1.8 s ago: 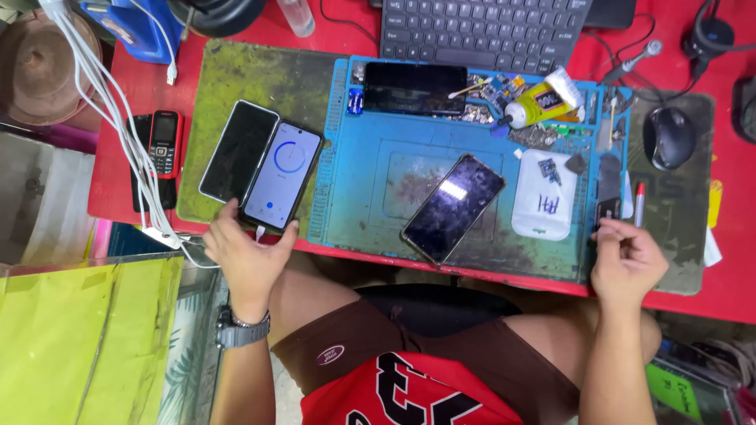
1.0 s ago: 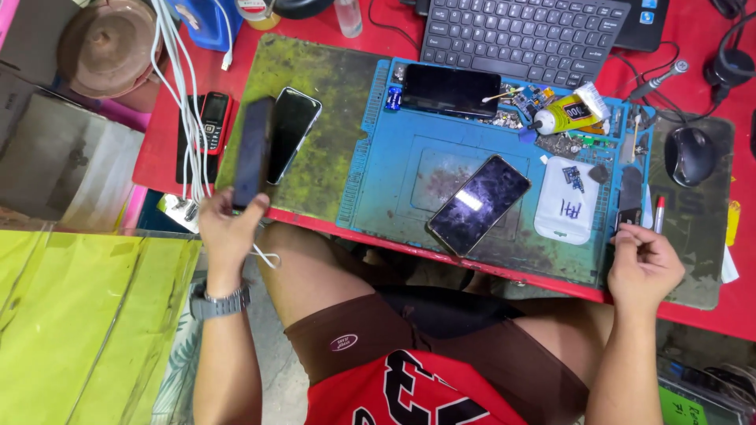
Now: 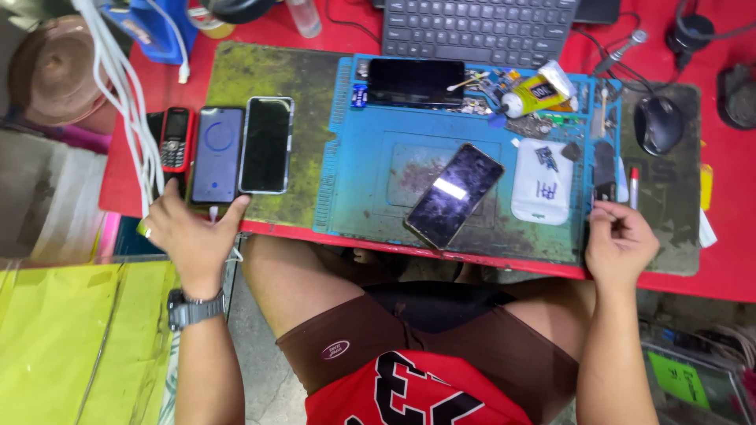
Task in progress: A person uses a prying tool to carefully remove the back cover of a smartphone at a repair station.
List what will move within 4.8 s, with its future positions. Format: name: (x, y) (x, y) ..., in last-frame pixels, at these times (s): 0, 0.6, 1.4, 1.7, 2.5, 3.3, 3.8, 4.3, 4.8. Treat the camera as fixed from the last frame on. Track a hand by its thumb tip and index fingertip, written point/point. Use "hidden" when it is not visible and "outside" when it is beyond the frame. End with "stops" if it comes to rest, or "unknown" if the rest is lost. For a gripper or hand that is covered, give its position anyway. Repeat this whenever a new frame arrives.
dark smartphone with iridescent back: (454, 196) (461, 188) (436, 150) (433, 153) (440, 153) (447, 148) (446, 150) (417, 142) (444, 151)
clear phone case with ring holder: (454, 196) (461, 188) (436, 151) (433, 153) (440, 153) (446, 148) (446, 150) (417, 143) (458, 134)
white parts pouch marked A71: (542, 181) (546, 173) (607, 161) (599, 159) stops
left hand: (248, 200)/(171, 181) (460, 237)/(427, 182) (409, 170)/(426, 134) (406, 153)/(422, 131) (407, 133)/(411, 98) (464, 155)/(453, 66) (462, 153)/(449, 69) (428, 120)/(431, 69) (451, 157)/(440, 79)
right hand: (603, 209)/(598, 203) (512, 207)/(542, 186) (582, 184)/(614, 156) (529, 137)/(543, 114) (494, 151)/(503, 131) (434, 204)/(442, 173) (451, 203)/(448, 170) (436, 201)/(433, 157) (482, 165)/(475, 146)

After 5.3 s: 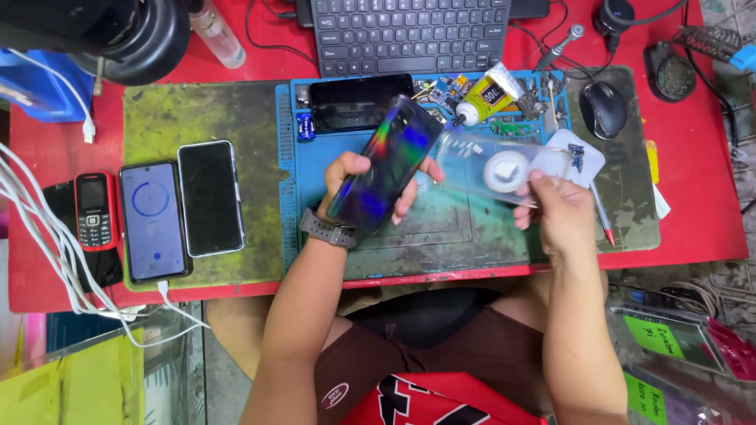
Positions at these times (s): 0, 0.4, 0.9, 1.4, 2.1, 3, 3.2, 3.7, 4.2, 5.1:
dark smartphone with iridescent back: (385, 165) (391, 161) (414, 147) (433, 175) (429, 188) (429, 190) (429, 189) (430, 190) (429, 193) (418, 181)
clear phone case with ring holder: (490, 169) (468, 171) stops
white parts pouch marked A71: (571, 161) (571, 161) (571, 161) (571, 161) (559, 165) (549, 167) stops
red and silver pen: (601, 210) (601, 210) (601, 210) (601, 210) hidden hidden (601, 207) (607, 183) (603, 167) (596, 195)
left hand: (362, 158)/(441, 161) (364, 131)/(442, 140) (388, 140)/(403, 119) (411, 161)/(400, 138) (414, 181)/(416, 166) (413, 185)/(419, 170) (414, 184)/(420, 169) (414, 186)/(421, 170) (415, 191)/(424, 179) (414, 178)/(422, 163)
right hand: (538, 173)/(524, 190) (429, 218)/(424, 207) (445, 217)/(447, 189) (476, 209)/(475, 192) (548, 185)/(588, 171) (609, 177)/(617, 161) (588, 210)/(598, 192) (612, 199)/(617, 185) (594, 182)/(586, 176) (431, 179)/(432, 173)

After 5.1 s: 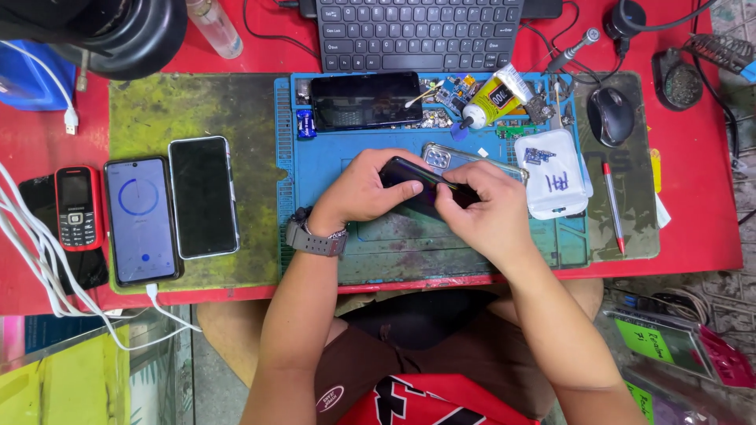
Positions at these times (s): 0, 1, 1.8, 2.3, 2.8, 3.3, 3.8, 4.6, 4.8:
dark smartphone with iridescent back: (428, 187) (428, 194) (429, 207) (437, 203) (433, 201) (435, 208) stops
left hand: (424, 184)/(432, 169) (425, 194)/(437, 186) (425, 207)/(438, 199) (425, 202)/(439, 191) stops
right hand: (440, 185)/(442, 179) (447, 192)/(443, 192) (447, 207)/(446, 201) (445, 218)/(453, 193) (446, 202)/(447, 207) (474, 215)/(474, 223) (469, 206)/(468, 204) (455, 202)/(452, 205) (493, 188)/(482, 197)

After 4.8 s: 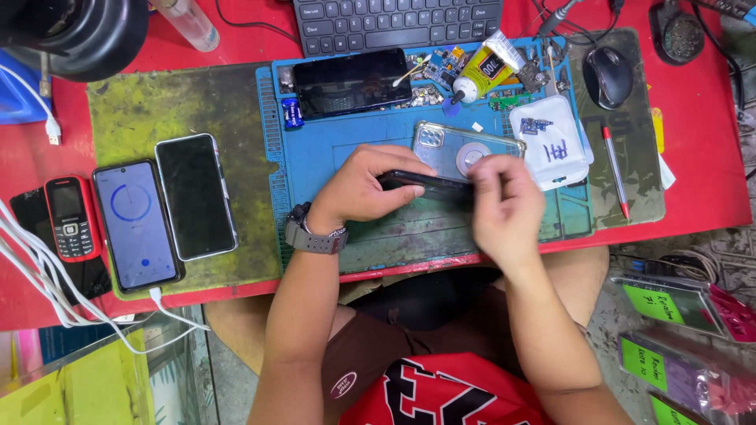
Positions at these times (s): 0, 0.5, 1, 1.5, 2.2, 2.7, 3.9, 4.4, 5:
dark smartphone with iridescent back: (432, 187) (442, 190) (440, 204) (432, 203) (472, 223) (469, 234) (460, 238) (451, 256) (452, 223)
left hand: (422, 187)/(436, 175) (421, 190)/(435, 177) (412, 208)/(426, 192) (485, 200)/(494, 186) (503, 213)/(503, 218) (498, 234)/(496, 233) (485, 256)/(479, 246) (452, 266)/(453, 271) (391, 236)/(389, 244)
right hand: (487, 164)/(477, 174) (513, 252)/(516, 251) (451, 272)/(447, 274) (451, 282)/(453, 283) (505, 215)/(497, 205) (505, 233)/(499, 227) (489, 248)/(491, 235) (477, 278)/(476, 268) (500, 235)/(501, 226)

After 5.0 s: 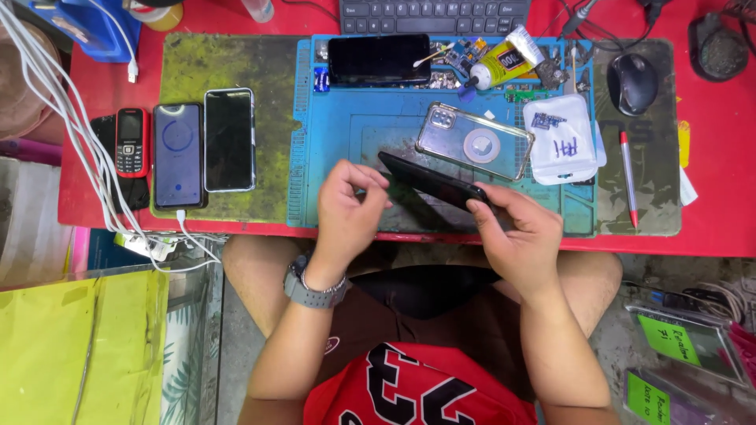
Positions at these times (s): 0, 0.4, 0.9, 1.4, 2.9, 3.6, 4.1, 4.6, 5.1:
dark smartphone with iridescent back: (433, 182) (445, 177) (461, 172) (462, 192) (468, 173) (451, 184) (449, 185) (448, 191) (448, 192)
left hand: (376, 184)/(371, 190) (420, 252)/(425, 251) (391, 254)/(387, 262) (395, 197)/(388, 161) (448, 163)/(460, 155) (462, 179)/(466, 174) (459, 182)/(465, 174) (454, 192)/(459, 181) (453, 193)/(462, 182)
right hand: (477, 200)/(478, 189) (500, 189)/(502, 175) (502, 176)/(509, 165) (508, 204)/(522, 187) (503, 166)/(509, 144) (474, 188)/(474, 176) (474, 189)/(473, 178) (470, 197)/(469, 185) (469, 199)/(466, 187)

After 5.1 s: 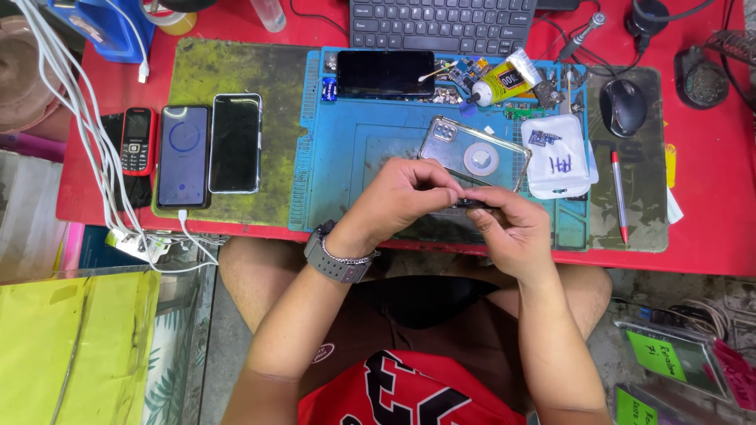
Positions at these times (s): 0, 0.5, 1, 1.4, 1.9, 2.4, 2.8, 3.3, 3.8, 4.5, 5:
dark smartphone with iridescent back: (451, 201) (449, 200) (452, 194) (452, 195) (452, 200) (456, 189) (451, 185) (452, 188) stops
left hand: (457, 201)/(465, 191) (445, 199)/(465, 190) (449, 193)/(457, 194) (426, 185)/(432, 187) (454, 197)/(452, 195) (438, 214)/(434, 207) (415, 239)/(400, 251) (411, 274)/(405, 276) (394, 267)/(397, 264) (412, 265)/(413, 261) (392, 263)/(394, 255)
right hand: (470, 208)/(468, 197) (472, 206)/(470, 193) (473, 196)/(472, 185) (489, 195)/(488, 184) (466, 204)/(467, 189) (496, 187)/(495, 174) (508, 182)/(507, 170) (507, 187)/(507, 174) (506, 189)/(505, 176) (504, 188)/(504, 175) (503, 195)/(509, 175)

